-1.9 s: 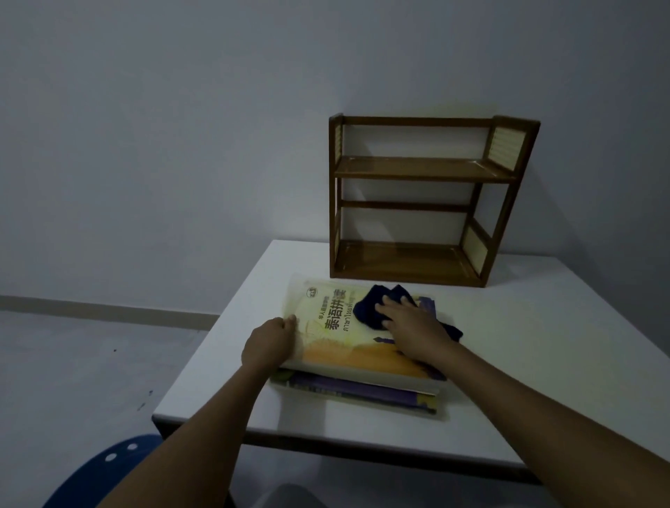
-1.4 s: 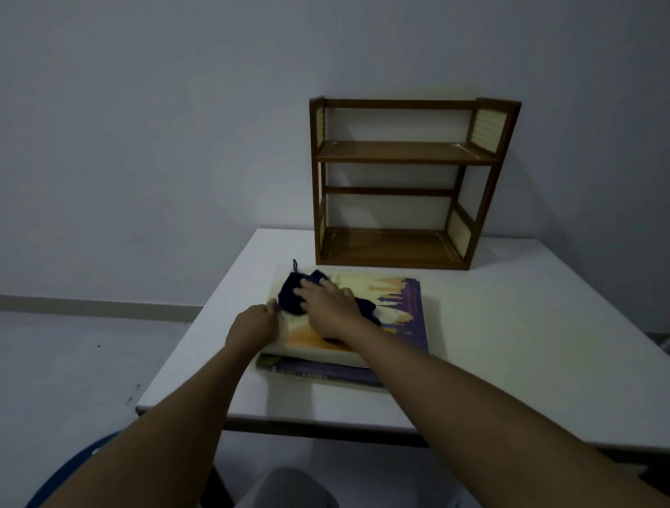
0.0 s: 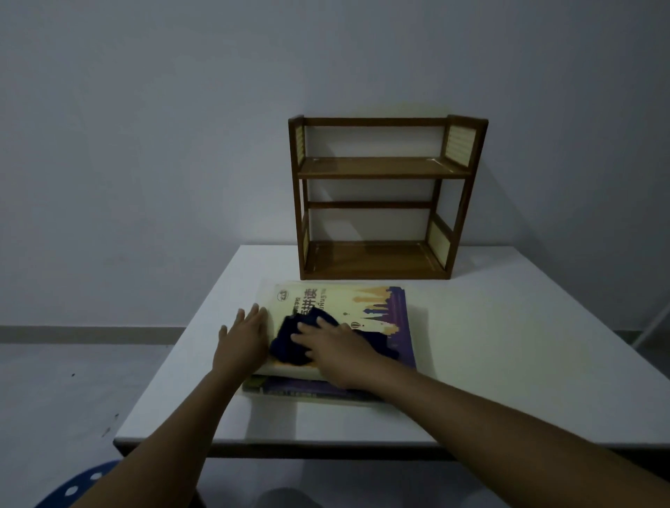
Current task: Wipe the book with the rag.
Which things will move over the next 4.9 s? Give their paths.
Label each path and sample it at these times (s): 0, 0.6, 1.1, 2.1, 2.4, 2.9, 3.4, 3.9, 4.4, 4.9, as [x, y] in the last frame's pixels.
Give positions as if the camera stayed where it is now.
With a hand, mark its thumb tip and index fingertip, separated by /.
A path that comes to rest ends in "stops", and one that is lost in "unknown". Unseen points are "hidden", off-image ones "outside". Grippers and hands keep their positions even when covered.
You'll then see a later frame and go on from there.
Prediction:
dark blue rag: [319, 338] [348, 338] [390, 300] [481, 289] [470, 282] [363, 319] [315, 315] [316, 315] [333, 312] [345, 291]
yellow book with clear plastic cover: [335, 330] [335, 330] [335, 330] [369, 224] [344, 308] [322, 326] stops
left hand: [261, 324]/[262, 306] [258, 324]/[261, 306] [289, 320]/[279, 295] [325, 191]/[321, 186] [301, 285]/[298, 294] [282, 305]/[273, 285] [284, 306]/[275, 286] [283, 307]/[268, 284] [280, 308]/[269, 288] [282, 308]/[272, 291]
right hand: [326, 353]/[294, 328] [344, 355]/[317, 333] [391, 307]/[380, 290] [494, 251]/[481, 254] [478, 244]/[467, 245] [343, 300]/[335, 290] [313, 321]/[299, 302] [298, 324]/[283, 300] [326, 323]/[311, 296] [337, 293]/[328, 276]

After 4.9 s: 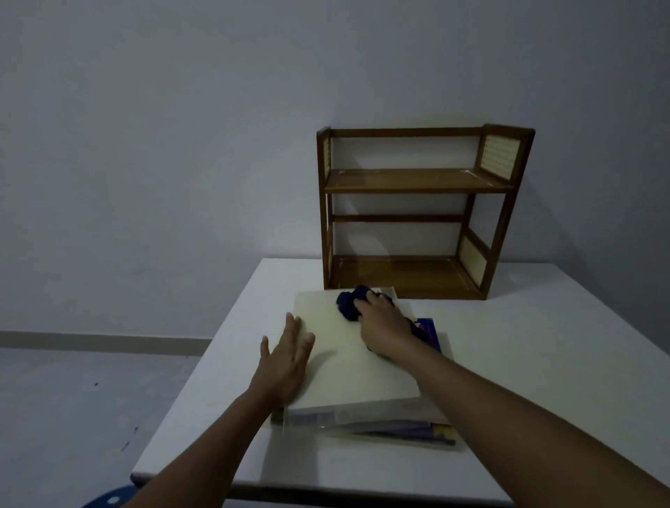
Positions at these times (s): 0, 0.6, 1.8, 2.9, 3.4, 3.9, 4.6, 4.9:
dark blue rag: [375, 314] [389, 328] [497, 399] [497, 399] [497, 399] [497, 399] [497, 399] [505, 406]
yellow book with clear plastic cover: [351, 353] [351, 353] [350, 350] [363, 264] [417, 248] [565, 342] [567, 362] [576, 359]
left hand: [309, 336]/[297, 313] [313, 339]/[297, 314] [295, 348]/[287, 334] [321, 267]/[311, 257] [379, 258]/[367, 246] [524, 330]/[498, 332] [480, 313]/[466, 301] [348, 309]/[334, 297]
right hand: [366, 317]/[356, 297] [386, 334]/[368, 309] [388, 342]/[400, 341] [416, 279]/[417, 262] [483, 242]/[478, 241] [621, 318]/[613, 321] [556, 320]/[559, 301] [487, 394]/[484, 359]

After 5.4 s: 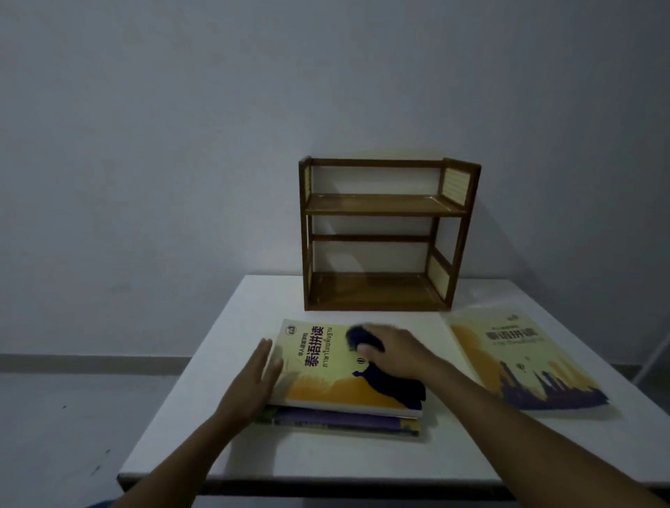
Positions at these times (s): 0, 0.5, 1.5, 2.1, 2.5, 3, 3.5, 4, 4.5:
dark blue rag: [385, 367] [296, 371] [380, 353] [379, 359] [396, 364] [434, 369] [449, 381] [442, 341] [342, 374]
yellow paperback book: [349, 363] [349, 363] [349, 363] [349, 363] [349, 363] [345, 355] [345, 295] [338, 360] [348, 361]
left hand: [281, 360]/[269, 338] [277, 354]/[272, 344] [277, 366]/[264, 344] [277, 371]/[265, 346] [325, 393]/[321, 352] [315, 394]/[334, 368] [322, 248]/[326, 251] [293, 337]/[298, 348] [313, 349]/[311, 328]
right hand: [360, 344]/[362, 321] [287, 369]/[278, 352] [368, 332]/[368, 316] [365, 344]/[360, 328] [387, 343]/[384, 329] [425, 339]/[416, 335] [441, 350]/[435, 348] [439, 309]/[431, 308] [323, 377]/[315, 350]

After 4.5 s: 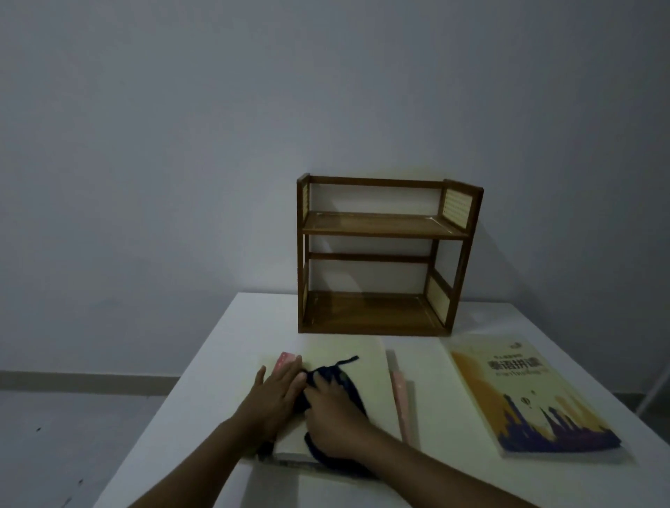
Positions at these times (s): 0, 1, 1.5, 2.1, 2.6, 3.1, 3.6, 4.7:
dark blue rag: [337, 408] [370, 372] [332, 379] [337, 404] [383, 396] [441, 437] [448, 438] [448, 438]
yellow paperback book: [340, 398] [340, 398] [340, 398] [340, 398] [340, 398] [340, 398] [353, 383] [409, 298]
left hand: [306, 381]/[305, 355] [304, 379]/[294, 352] [307, 380]/[298, 353] [314, 391]/[301, 355] [307, 378]/[296, 352] [309, 377]/[289, 349] [302, 378]/[308, 357] [367, 289]/[366, 268]
right hand: [316, 411]/[309, 379] [361, 356]/[362, 348] [319, 385]/[319, 365] [313, 424]/[307, 379] [385, 384]/[377, 364] [427, 401]/[415, 380] [389, 383]/[395, 381] [456, 310]/[457, 295]

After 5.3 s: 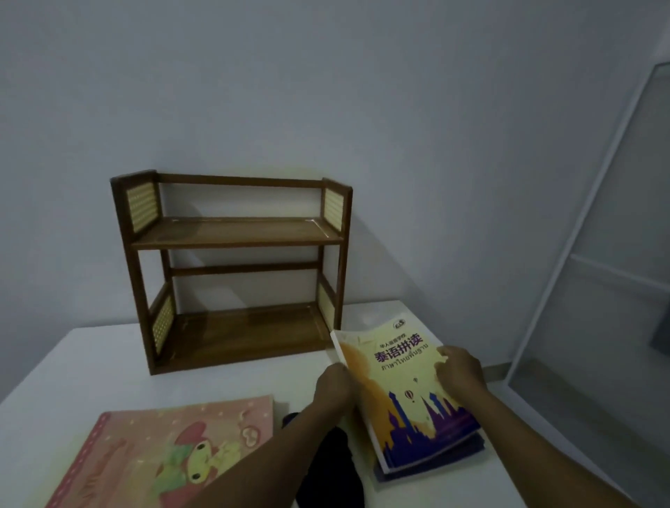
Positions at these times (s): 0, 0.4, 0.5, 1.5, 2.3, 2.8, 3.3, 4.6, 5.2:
dark blue rag: [330, 464] [330, 464] [330, 464] [199, 503] outside [187, 475] [186, 434] [243, 463] [328, 430]
pink cartoon notebook: [173, 461] [173, 461] [173, 461] [173, 461] [173, 461] [173, 461] [173, 461] [173, 461] [169, 444]
left hand: [354, 380]/[352, 378] [350, 392]/[338, 367] [333, 381]/[318, 357] outside/[84, 463] outside/[61, 458] outside/[61, 455] outside/[59, 455] outside/[68, 460] [143, 499]/[161, 452]
right hand: [441, 362]/[440, 349] [440, 376]/[434, 366] [417, 369]/[419, 350] outside/[156, 486] outside/[85, 497] [159, 503]/[151, 464] [174, 438]/[169, 402] [228, 472]/[218, 435] [319, 400]/[312, 380]

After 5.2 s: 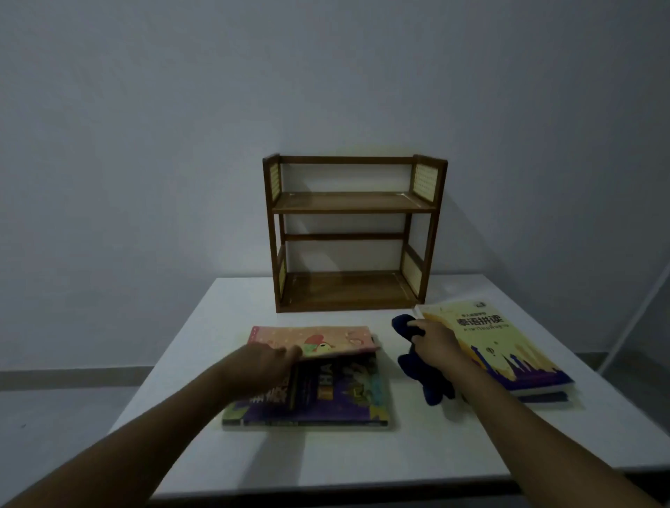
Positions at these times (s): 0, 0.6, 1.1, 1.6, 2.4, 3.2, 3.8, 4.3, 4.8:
dark blue rag: [422, 359] [425, 345] [318, 376] [320, 358] [315, 343] [355, 354] [412, 379] stops
pink cartoon notebook: [312, 342] [327, 350] [325, 356] [325, 356] [325, 356] [325, 356] [326, 357] [328, 332] [332, 296]
left hand: [300, 371]/[306, 347] [283, 350]/[296, 348] [297, 362]/[286, 330] [300, 365]/[288, 334] [296, 364]/[287, 337] [296, 363]/[288, 336] [300, 364]/[288, 336] [281, 361]/[287, 329] [277, 283]/[284, 286]
right hand: [417, 333]/[408, 319] [422, 318]/[414, 304] [308, 379]/[295, 356] [307, 361]/[307, 337] [306, 348]/[303, 320] [346, 358]/[348, 333] [360, 359]/[371, 359] [366, 313]/[359, 311] [376, 299]/[376, 298]

